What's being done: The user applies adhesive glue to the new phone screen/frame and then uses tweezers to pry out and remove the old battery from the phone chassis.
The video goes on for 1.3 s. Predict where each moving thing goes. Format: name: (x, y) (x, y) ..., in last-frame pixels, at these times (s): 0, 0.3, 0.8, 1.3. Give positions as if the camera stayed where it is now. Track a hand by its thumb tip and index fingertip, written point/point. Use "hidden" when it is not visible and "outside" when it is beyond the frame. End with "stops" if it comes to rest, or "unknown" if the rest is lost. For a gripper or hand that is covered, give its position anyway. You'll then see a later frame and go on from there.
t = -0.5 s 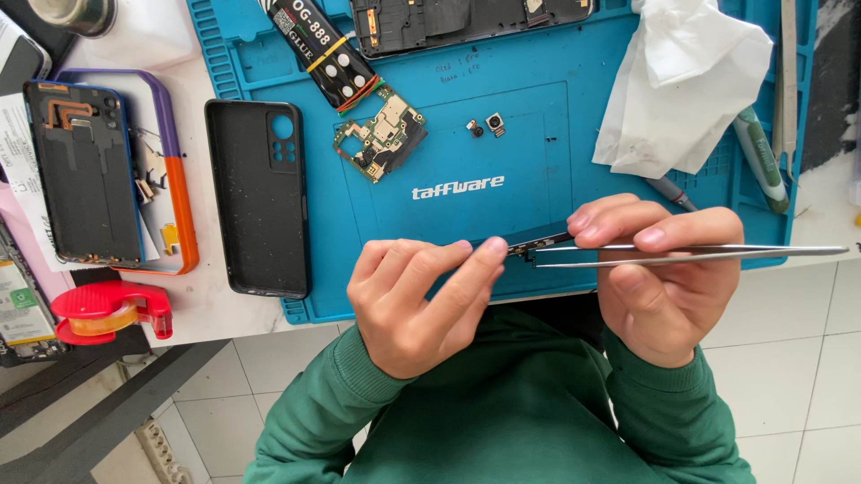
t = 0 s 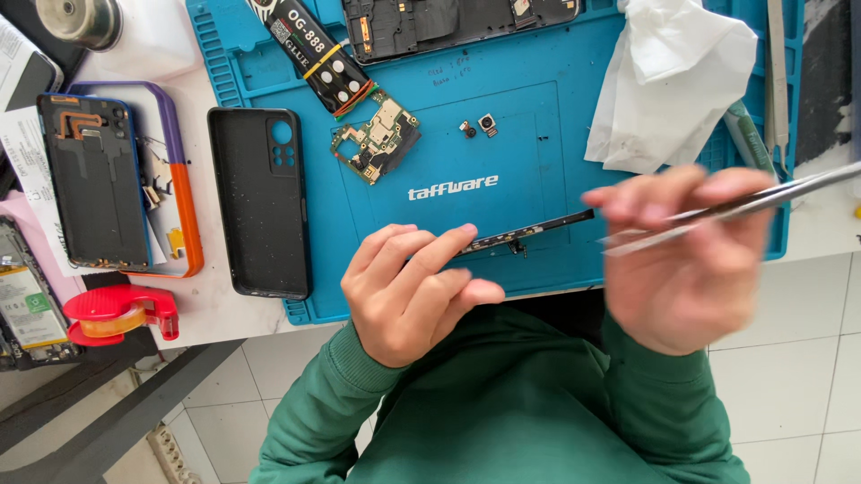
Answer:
open black phone chassis with battery: (509, 237) (508, 224) (555, 354) (587, 371)
metal tweezers: (733, 208) (702, 196) (762, 280) (769, 387)
left hand: (504, 297)/(459, 284) (487, 235)/(441, 270) (497, 350)/(529, 293) (532, 391)/(561, 338)
right hand: (699, 229)/(706, 199) (606, 226)/(648, 224) (623, 326)/(700, 326) (653, 358)/(755, 411)

